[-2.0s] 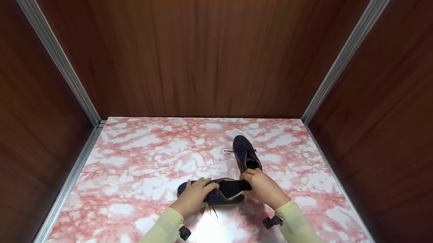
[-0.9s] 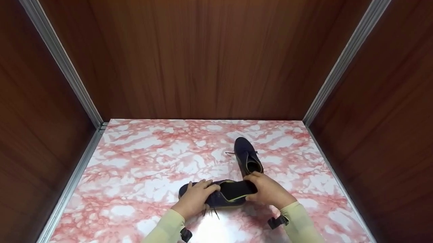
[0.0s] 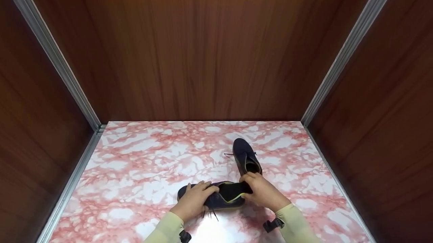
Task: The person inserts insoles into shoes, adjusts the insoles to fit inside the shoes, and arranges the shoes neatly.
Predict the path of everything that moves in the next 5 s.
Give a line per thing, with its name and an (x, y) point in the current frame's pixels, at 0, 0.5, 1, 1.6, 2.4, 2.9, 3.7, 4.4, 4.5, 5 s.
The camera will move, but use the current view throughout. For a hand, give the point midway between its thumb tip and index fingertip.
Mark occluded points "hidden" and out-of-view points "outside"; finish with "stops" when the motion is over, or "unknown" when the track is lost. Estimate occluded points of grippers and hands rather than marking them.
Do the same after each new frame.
right hand: (243, 187) (244, 188) (244, 186) (243, 188) (240, 186) (239, 186) (240, 188) (239, 189) (239, 189) (236, 192)

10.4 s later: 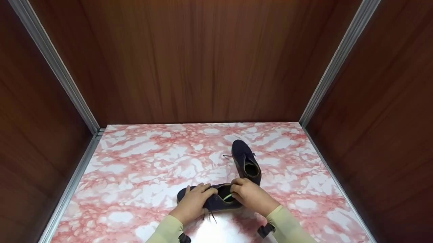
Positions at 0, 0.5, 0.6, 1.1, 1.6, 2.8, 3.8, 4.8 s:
right hand: (235, 192) (241, 193) (241, 193) (242, 191) (240, 191) (244, 194) (238, 190) (238, 195)

